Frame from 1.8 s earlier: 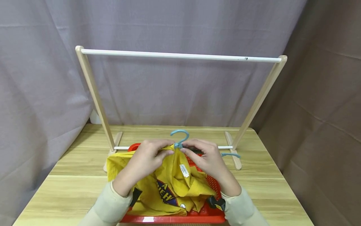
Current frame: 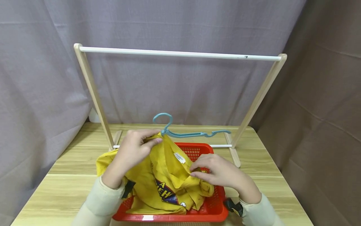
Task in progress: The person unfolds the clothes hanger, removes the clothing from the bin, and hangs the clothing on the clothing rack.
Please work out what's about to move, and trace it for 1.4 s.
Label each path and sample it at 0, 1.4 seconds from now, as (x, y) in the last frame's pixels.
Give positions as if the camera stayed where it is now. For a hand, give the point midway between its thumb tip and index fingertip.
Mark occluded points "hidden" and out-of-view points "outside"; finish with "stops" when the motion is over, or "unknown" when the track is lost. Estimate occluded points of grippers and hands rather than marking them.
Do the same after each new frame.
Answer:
yellow printed T-shirt: (164, 184) (169, 177)
light blue plastic clothes hanger: (165, 132) (150, 135)
left hand: (169, 135) (155, 139)
right hand: (197, 173) (224, 155)

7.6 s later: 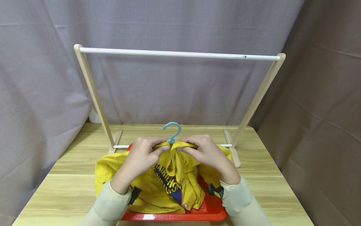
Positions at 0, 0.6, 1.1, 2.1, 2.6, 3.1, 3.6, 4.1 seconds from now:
light blue plastic clothes hanger: (171, 141) (172, 139) (173, 141) (168, 141) (168, 142) (167, 141) (167, 139) (171, 133)
left hand: (176, 143) (179, 142) (179, 144) (174, 143) (174, 143) (173, 142) (173, 140) (168, 137)
right hand: (184, 147) (182, 147) (182, 148) (199, 149) (199, 151) (204, 151) (205, 150) (209, 145)

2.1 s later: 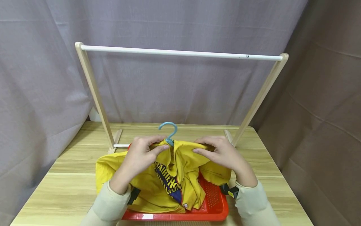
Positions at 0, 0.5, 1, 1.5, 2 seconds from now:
light blue plastic clothes hanger: (169, 141) (169, 141) (168, 140) (168, 138) (172, 132)
left hand: (175, 142) (175, 143) (174, 142) (174, 140) (170, 137)
right hand: (201, 149) (200, 151) (205, 151) (206, 150) (210, 145)

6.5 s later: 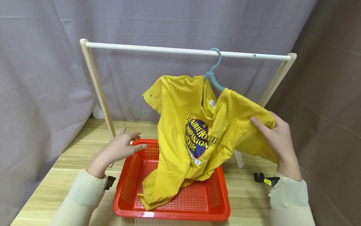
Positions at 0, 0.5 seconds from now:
left hand: (150, 138) (172, 131)
right hand: (258, 118) (253, 130)

